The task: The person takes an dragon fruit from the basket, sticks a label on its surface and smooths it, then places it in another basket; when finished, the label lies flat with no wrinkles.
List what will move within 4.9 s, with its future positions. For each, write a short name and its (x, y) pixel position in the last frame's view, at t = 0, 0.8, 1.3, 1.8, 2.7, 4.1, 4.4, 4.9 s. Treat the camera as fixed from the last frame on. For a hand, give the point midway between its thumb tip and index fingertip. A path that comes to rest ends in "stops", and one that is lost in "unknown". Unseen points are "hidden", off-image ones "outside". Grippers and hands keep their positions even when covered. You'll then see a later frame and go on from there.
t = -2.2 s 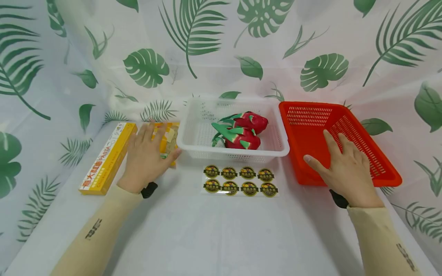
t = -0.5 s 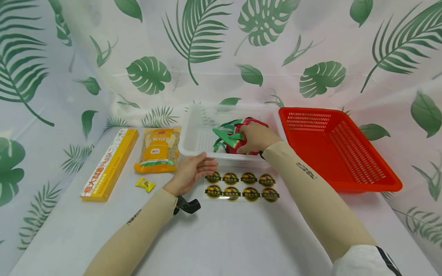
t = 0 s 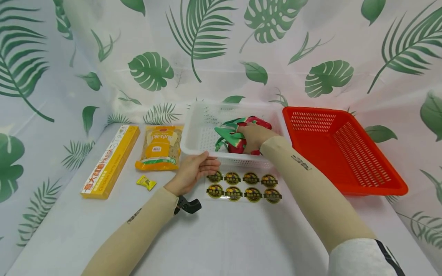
red dragon fruit with green leaves: (242, 143) (244, 142) (245, 143) (244, 142) (246, 140) (267, 158) (270, 184) (270, 244)
right hand: (246, 144) (246, 142) (248, 142) (251, 142) (254, 141) (282, 160) (285, 187) (284, 247)

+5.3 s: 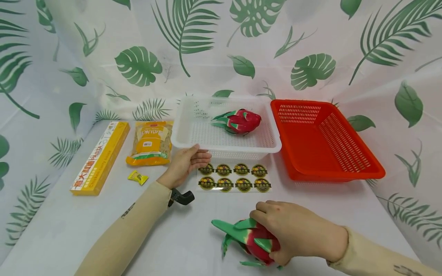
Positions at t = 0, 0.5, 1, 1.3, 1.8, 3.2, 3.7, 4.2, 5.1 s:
round gold and black label: (206, 169) (206, 169) (206, 169) (206, 169) (206, 169) (210, 173) (210, 173) (215, 170) (227, 173)
left hand: (212, 149) (212, 149) (211, 149) (210, 151) (209, 166) (212, 176) (213, 175) (212, 171) (229, 169)
right hand: (271, 241) (254, 239) (251, 237) (257, 223) (270, 192) (222, 169) (222, 169) (227, 168) (240, 174)

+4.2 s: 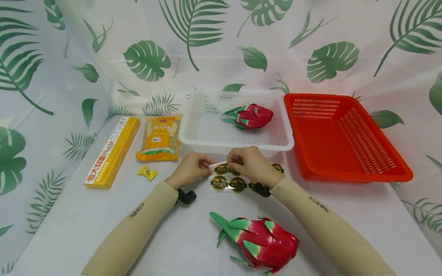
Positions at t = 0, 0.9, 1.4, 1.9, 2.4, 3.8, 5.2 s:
round gold and black label: (222, 168) (235, 172) (247, 188) (269, 211) (284, 247) (282, 257) (284, 256)
left hand: (221, 169) (237, 168) (249, 189) (269, 212) (278, 251) (273, 249) (273, 252)
right hand: (236, 166) (249, 173) (262, 182) (284, 216) (299, 249) (305, 261) (307, 259)

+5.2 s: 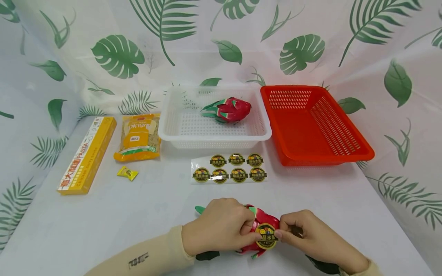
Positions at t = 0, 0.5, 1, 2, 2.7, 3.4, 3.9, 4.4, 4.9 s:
red dragon fruit with green leaves: (251, 229) (252, 229) (252, 229) (252, 228) (252, 230) (250, 231) (250, 231) (255, 206) (274, 148)
round gold and black label: (267, 236) (265, 235) (266, 235) (266, 235) (266, 235) (266, 236) (266, 235) (269, 207) (289, 142)
left hand: (256, 234) (261, 238) (258, 236) (255, 228) (262, 227) (264, 228) (264, 229) (267, 202) (287, 142)
right hand: (288, 237) (285, 239) (287, 239) (286, 229) (288, 234) (322, 188) (340, 164) (346, 155) (347, 156)

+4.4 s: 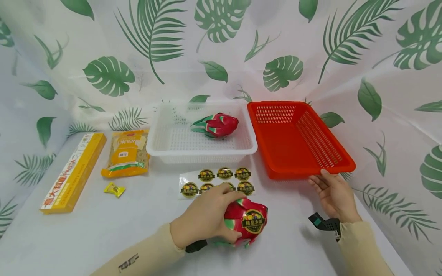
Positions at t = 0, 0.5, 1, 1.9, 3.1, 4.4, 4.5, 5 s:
red dragon fruit with green leaves: (240, 220) (258, 161) (286, 137) (296, 138) (292, 139) stops
round gold and black label: (253, 221) (272, 156) (301, 133) (311, 137) (308, 137) stops
left hand: (252, 216) (269, 155) (298, 129) (311, 136) (314, 136) (205, 166) (198, 161) (187, 153)
right hand: (328, 167) (329, 168) (327, 168) (327, 170) (324, 169) (276, 141) (268, 137) (231, 121)

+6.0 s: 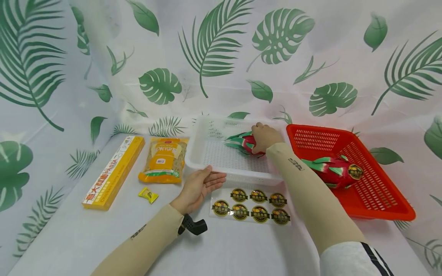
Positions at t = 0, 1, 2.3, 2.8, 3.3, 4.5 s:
red dragon fruit with green leaves: (253, 143) (262, 139) (267, 239) (266, 263) (264, 271) (266, 271)
left hand: (224, 169) (223, 169) (223, 169) (223, 169) (223, 170) (237, 190)
right hand: (260, 142) (271, 142) (279, 241) (274, 264) (267, 269) (279, 223)

